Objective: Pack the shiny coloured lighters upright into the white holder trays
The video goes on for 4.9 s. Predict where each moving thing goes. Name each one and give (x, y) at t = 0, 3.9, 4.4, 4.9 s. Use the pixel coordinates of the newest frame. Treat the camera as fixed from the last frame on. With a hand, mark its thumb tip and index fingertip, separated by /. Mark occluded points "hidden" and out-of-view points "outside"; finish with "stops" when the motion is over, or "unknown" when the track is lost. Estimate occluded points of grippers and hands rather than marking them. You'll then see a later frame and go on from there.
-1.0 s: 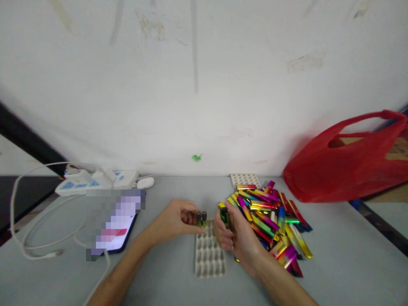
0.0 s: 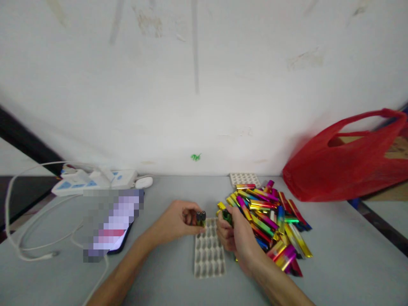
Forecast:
green and gold lighter: (227, 218) (209, 218) stops
green and gold lighter: hidden (237, 260) (233, 253) (222, 202)
right hand: (222, 205)/(227, 228) (246, 258)/(241, 258) (229, 237)/(233, 239) (223, 202)/(222, 201)

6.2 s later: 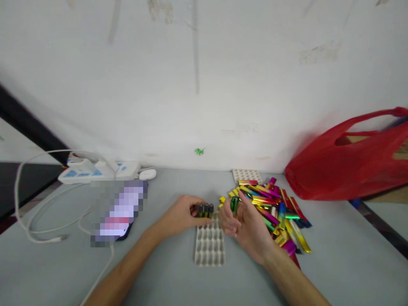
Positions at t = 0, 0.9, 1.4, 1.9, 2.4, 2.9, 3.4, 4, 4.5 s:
green and gold lighter: (234, 207) (235, 208) (234, 208) (234, 209) (233, 210) (234, 210) (232, 209) (219, 208) (216, 211)
right hand: (236, 191)/(233, 218) (234, 194)/(237, 220) (232, 195)/(238, 220) (232, 198)/(237, 221) (231, 196)/(236, 222) (231, 199)/(236, 222) (234, 194)/(225, 204) (223, 203)/(216, 199) (216, 210)/(211, 205)

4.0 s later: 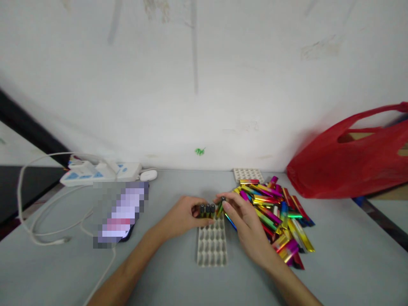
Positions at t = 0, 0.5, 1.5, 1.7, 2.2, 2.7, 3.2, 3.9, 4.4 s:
green and gold lighter: (265, 218) (265, 218) (260, 211) (259, 211) (240, 208) (227, 199) (242, 209) (238, 207) (237, 207)
right hand: (224, 203)/(217, 199) (217, 211)/(212, 206) (259, 213)/(262, 216) (259, 208)/(263, 215) (237, 195)/(242, 202) (231, 204)/(224, 194) (240, 193)/(234, 201) (238, 193)/(235, 214) (237, 192)/(234, 213)

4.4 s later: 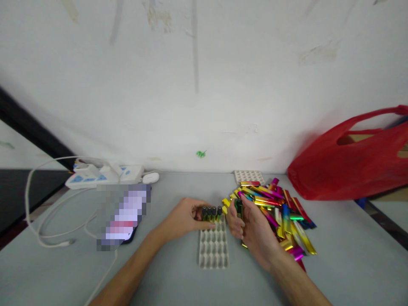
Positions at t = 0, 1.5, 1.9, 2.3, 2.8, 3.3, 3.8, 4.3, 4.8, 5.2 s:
green and gold lighter: (238, 209) (240, 213) (239, 212) (239, 212) (240, 213) (239, 211) (229, 210) (224, 212) stops
left hand: (217, 228)/(215, 217) (217, 227)/(204, 222) (218, 227)/(203, 222) (217, 227)/(203, 223) (216, 227)/(203, 223) (217, 227)/(202, 223) (216, 227)/(202, 223) (215, 228)/(203, 224) (216, 227)/(202, 222) (215, 224)/(203, 220)
right hand: (239, 194)/(236, 216) (237, 201)/(242, 226) (236, 197)/(242, 223) (235, 199)/(242, 224) (234, 201)/(242, 224) (236, 196)/(237, 220) (230, 201)/(224, 202) (226, 208)/(220, 207) (235, 211)/(233, 213) (229, 217)/(232, 217)

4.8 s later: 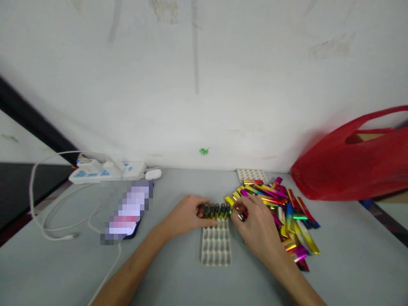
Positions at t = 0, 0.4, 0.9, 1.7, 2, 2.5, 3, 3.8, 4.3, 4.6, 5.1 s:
white holder tray: (216, 241) (215, 238) (211, 230) (215, 225) stops
green and gold lighter: (217, 210) (216, 209) (211, 203) (214, 199) stops
green and gold lighter: (222, 210) (221, 209) (216, 203) (219, 200) stops
green and gold lighter: (227, 210) (225, 209) (220, 203) (224, 200) stops
blue and gold lighter: (235, 213) (234, 211) (234, 208) (249, 197) (251, 207) (243, 213) (242, 213) (240, 210) stops
left hand: (218, 224)/(204, 219) (217, 221)/(205, 217) (213, 215)/(204, 212) (217, 209)/(204, 210) (217, 208)/(204, 210) (214, 215)/(205, 208) stops
right hand: (237, 209)/(235, 211) (232, 214)/(234, 215) (232, 209)/(238, 217) (247, 193)/(248, 198) (249, 199)/(248, 203) (240, 195)/(238, 207) (237, 193)/(236, 206) (240, 193)/(238, 217) (241, 196)/(247, 220) (241, 194)/(245, 219) (241, 193)/(245, 219)

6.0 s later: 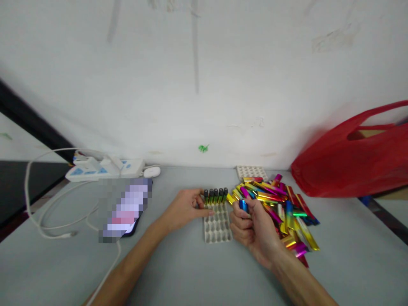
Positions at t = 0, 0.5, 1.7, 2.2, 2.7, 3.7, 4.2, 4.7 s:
blue and gold lighter: (244, 207) (239, 208) (240, 208) (226, 206) (215, 209) (210, 204) (207, 202) (208, 201)
right hand: (241, 196)/(246, 218) (238, 194)/(237, 219) (238, 193)/(237, 217) (225, 211)/(220, 203) (217, 215)/(211, 207) (216, 218)/(213, 200) (216, 221)/(213, 197) (217, 222)/(211, 196)

